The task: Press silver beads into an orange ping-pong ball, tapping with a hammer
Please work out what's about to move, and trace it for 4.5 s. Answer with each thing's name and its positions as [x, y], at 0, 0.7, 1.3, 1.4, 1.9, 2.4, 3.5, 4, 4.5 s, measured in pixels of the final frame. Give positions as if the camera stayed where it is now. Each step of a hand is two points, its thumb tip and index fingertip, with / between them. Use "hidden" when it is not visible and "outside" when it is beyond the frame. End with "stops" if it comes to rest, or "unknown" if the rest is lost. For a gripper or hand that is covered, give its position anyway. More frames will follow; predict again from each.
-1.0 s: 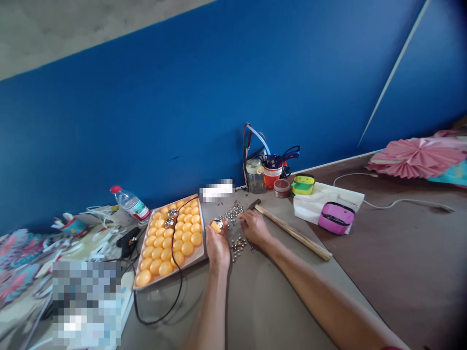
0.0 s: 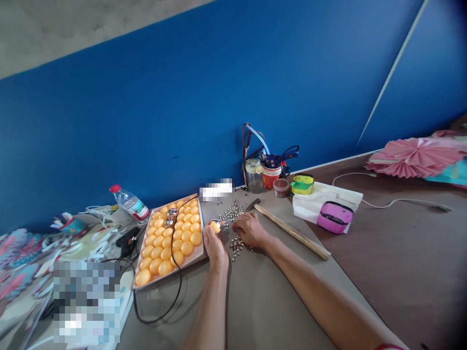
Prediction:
left hand: [207, 225]/[213, 221] [207, 224]/[216, 222] [214, 222]/[222, 220] [214, 222]/[222, 220] [215, 221]/[223, 219] [214, 222]/[223, 220] [209, 222]/[220, 220] stops
right hand: [240, 230]/[233, 230] [238, 227]/[235, 229] [232, 220]/[231, 222] [232, 221]/[230, 221] [227, 227]/[229, 228] [228, 229]/[230, 230] [241, 224]/[240, 220] [248, 222]/[243, 221] [234, 217]/[234, 219]

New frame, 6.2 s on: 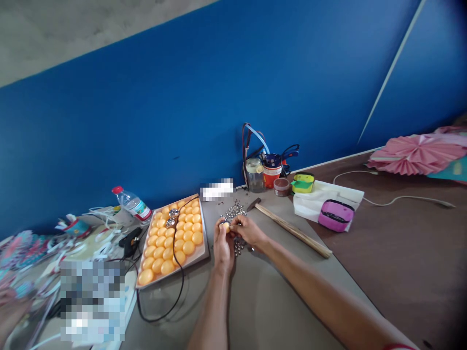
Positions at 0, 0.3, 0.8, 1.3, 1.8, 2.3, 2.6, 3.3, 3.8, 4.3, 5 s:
left hand: [223, 225]/[223, 217] [223, 225]/[223, 217] [213, 222]/[220, 219] [210, 223]/[218, 220] [212, 222]/[219, 219] [212, 221]/[222, 219] [214, 222]/[219, 217] [223, 223]/[222, 216] stops
right hand: [231, 228]/[233, 227] [230, 227]/[233, 228] [246, 219]/[243, 215] [245, 221]/[241, 220] [245, 219]/[240, 219] [230, 223]/[230, 222] [230, 224]/[231, 223] [230, 222]/[232, 220] [228, 223]/[231, 224] [230, 223]/[232, 225] [235, 216]/[236, 216]

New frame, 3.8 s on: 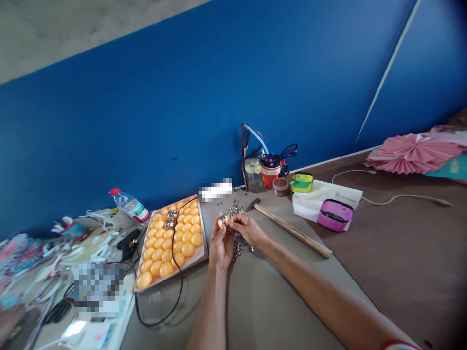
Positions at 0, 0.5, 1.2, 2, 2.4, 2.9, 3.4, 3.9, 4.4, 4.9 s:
right hand: [228, 224]/[231, 225] [229, 224]/[231, 226] [235, 217]/[235, 217] [245, 222]/[239, 220] [242, 217]/[238, 219] [233, 221]/[230, 218] [229, 224]/[231, 225] [231, 226]/[233, 226] [231, 221]/[237, 221] [250, 213]/[245, 212]

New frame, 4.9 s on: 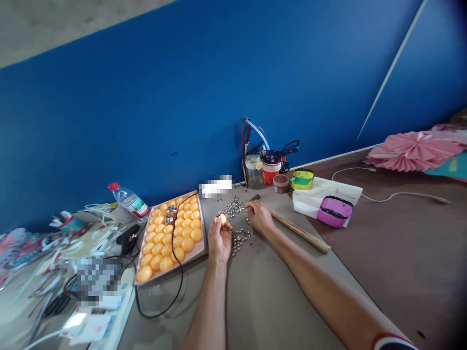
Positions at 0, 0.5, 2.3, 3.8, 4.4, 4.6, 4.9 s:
right hand: [250, 209]/[245, 208] [249, 218]/[244, 219] [236, 213]/[238, 213] [231, 221]/[235, 222] [246, 204]/[247, 205] [252, 204]/[250, 203] [252, 219]/[246, 219]

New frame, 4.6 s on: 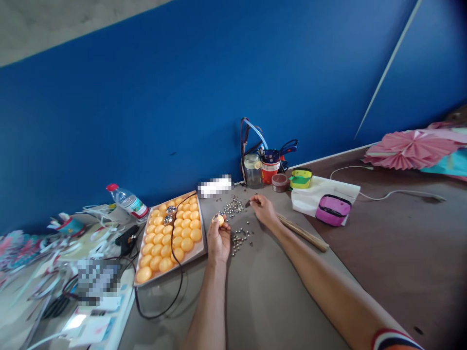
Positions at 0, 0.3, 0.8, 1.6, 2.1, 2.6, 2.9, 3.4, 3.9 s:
right hand: [251, 203]/[249, 202] [251, 218]/[245, 218] [245, 209]/[246, 209] [236, 214]/[236, 215] [232, 220]/[233, 219] [231, 220]/[233, 220] [231, 219]/[233, 220] [231, 220]/[234, 219] [255, 205]/[255, 200]

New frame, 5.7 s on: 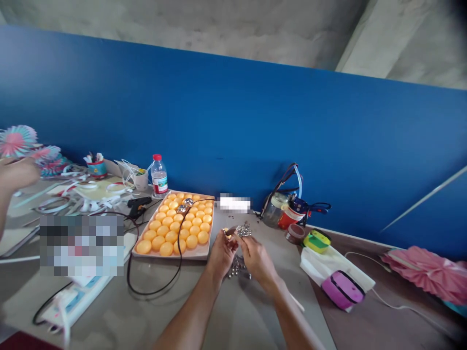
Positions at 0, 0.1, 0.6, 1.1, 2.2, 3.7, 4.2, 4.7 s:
hammer with wooden handle: [261, 266] [262, 260] [260, 262] [261, 266] [264, 260] [267, 254] [261, 261] [265, 259]
right hand: [244, 240]/[237, 240] [246, 239]/[238, 238] [243, 242]/[235, 239] [244, 243]/[236, 242] [250, 239]/[246, 244] [255, 235]/[253, 246] [248, 241]/[244, 246] [250, 238]/[246, 245]

